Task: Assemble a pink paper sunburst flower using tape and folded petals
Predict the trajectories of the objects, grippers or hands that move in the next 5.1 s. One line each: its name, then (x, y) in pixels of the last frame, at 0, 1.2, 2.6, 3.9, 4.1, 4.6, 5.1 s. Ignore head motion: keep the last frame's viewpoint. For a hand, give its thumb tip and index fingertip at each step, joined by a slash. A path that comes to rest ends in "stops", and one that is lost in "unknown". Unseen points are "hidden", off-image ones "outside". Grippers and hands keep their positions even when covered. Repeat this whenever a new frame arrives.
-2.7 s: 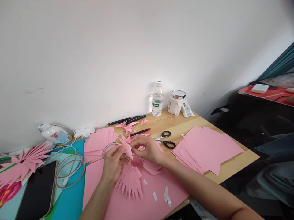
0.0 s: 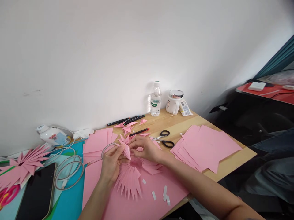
pink folded paper petal cluster: (126, 150) (126, 149) (126, 148) (121, 147) (120, 146) (122, 147) (123, 148)
single pink folded paper petal: (143, 122) (143, 122) (143, 122) (142, 122) (140, 122) (132, 136) (128, 142)
left hand: (126, 146)/(126, 148) (125, 146)/(125, 147) (124, 147)/(124, 148) (123, 146)/(119, 147) (121, 146)/(118, 147) (122, 147)/(120, 148) (124, 147)/(122, 148)
right hand: (132, 150)/(127, 153) (131, 150)/(132, 153) (127, 150)/(133, 149) (146, 125)/(141, 126) (145, 123)/(140, 123) (134, 139)/(133, 140) (130, 148)/(131, 145)

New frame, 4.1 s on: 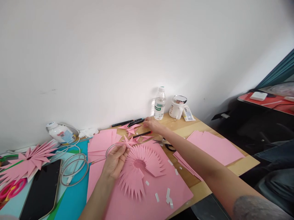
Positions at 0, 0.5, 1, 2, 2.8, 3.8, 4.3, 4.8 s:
pink folded paper petal cluster: (126, 145) (128, 146) (129, 147) stops
single pink folded paper petal: (144, 124) (140, 136) (135, 141) (139, 138) (136, 140) (135, 142) hidden hidden
left hand: (128, 145)/(124, 146) (129, 146)/(126, 147) (131, 147)/(128, 147) (131, 147)/(128, 147) (133, 147)/(130, 148) stops
right hand: (149, 125)/(145, 125) (141, 139)/(139, 140) (136, 147)/(137, 146) (140, 144)/(139, 142) (138, 148)/(137, 146) (136, 150)/(135, 147) (135, 152)/(134, 148) (136, 156)/(132, 147)

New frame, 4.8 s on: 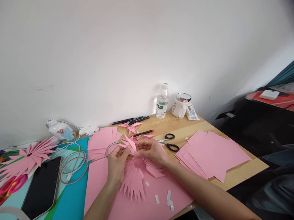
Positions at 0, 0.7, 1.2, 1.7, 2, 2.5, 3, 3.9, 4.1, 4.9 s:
pink folded paper petal cluster: (131, 145) (131, 146) (131, 146) (131, 145) (132, 145) (139, 159) (142, 160) (135, 146) (136, 147) (136, 150)
left hand: (132, 146)/(131, 149) (132, 146)/(130, 147) (133, 146)/(130, 147) (133, 147)/(132, 148) (134, 147)/(132, 147) (134, 158)/(140, 159) (136, 160)/(141, 160) (139, 151)/(137, 153) stops
right hand: (135, 156)/(132, 146) (136, 159)/(131, 143) (136, 159)/(131, 144) (136, 156)/(132, 147) (135, 153)/(134, 151) (144, 152)/(138, 150) (145, 153)/(139, 153) (138, 149)/(137, 148) (141, 142)/(140, 147) (139, 143)/(141, 147)

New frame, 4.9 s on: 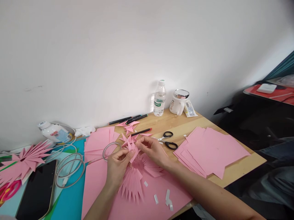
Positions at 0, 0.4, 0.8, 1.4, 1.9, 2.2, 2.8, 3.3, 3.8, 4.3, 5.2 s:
pink folded paper petal cluster: (133, 151) (132, 146) (132, 148) (118, 142) (92, 147) (87, 149) (104, 149) (108, 155) (110, 157) (117, 160) (114, 159)
thin roll of double-sided tape: (112, 152) (112, 152) (112, 152) (112, 152) (112, 152) (111, 153) (120, 150) (122, 144) (123, 143) (124, 142) (121, 143)
left hand: (136, 154)/(133, 156) (138, 155)/(134, 152) (137, 156)/(130, 158) (124, 145)/(122, 143) (100, 143)/(98, 144) (96, 145)/(91, 146) (115, 145)/(110, 144) (123, 149)/(118, 150) (123, 148)/(119, 138) (127, 150)/(123, 137) (125, 149)/(121, 136)
right hand: (136, 144)/(139, 148) (134, 150)/(137, 149) (133, 153)/(139, 154) (150, 131)/(146, 131) (139, 138)/(135, 139) (117, 160)/(113, 157) (120, 153)/(117, 151) (122, 150)/(122, 136) (124, 142)/(121, 137) (126, 147)/(125, 134) (128, 146)/(120, 144)

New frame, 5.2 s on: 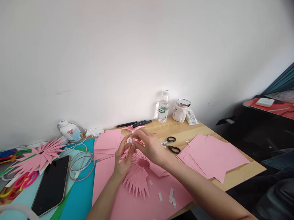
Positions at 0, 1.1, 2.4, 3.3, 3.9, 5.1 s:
pink folded paper petal cluster: (124, 154) (117, 148) hidden (128, 151) hidden (123, 149)
thin roll of double-sided tape: (131, 140) (130, 140) hidden (138, 144) hidden (133, 144)
black-handled scissors: (170, 144) (166, 134) (151, 147) (150, 138) (143, 142) (146, 148)
right hand: (137, 142)/(131, 140) (166, 139)/(162, 126) (156, 148)/(148, 148) (143, 142)/(142, 136) (140, 143)/(137, 138) (148, 153)/(148, 153)

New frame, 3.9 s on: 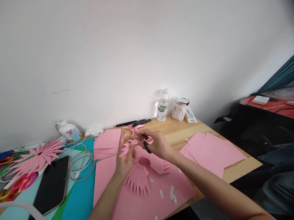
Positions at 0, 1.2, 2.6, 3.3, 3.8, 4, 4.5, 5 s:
pink folded paper petal cluster: hidden (124, 148) (121, 145) (124, 147) (129, 145) (130, 144) (132, 141) (132, 142)
thin roll of double-sided tape: hidden (133, 142) (116, 153) (116, 153) (116, 153) (116, 153) hidden hidden
black-handled scissors: (144, 141) (147, 146) (169, 138) stops
small white piece of tape: hidden hidden (138, 135) (141, 137) (138, 136) (141, 134) (139, 141) (139, 142)
right hand: (141, 142)/(137, 137) (148, 152)/(148, 151) (141, 140)/(140, 140) (142, 137)/(144, 142) (137, 150)/(140, 142) (139, 146)/(143, 141) (141, 142)/(142, 145) (141, 142)/(141, 146)

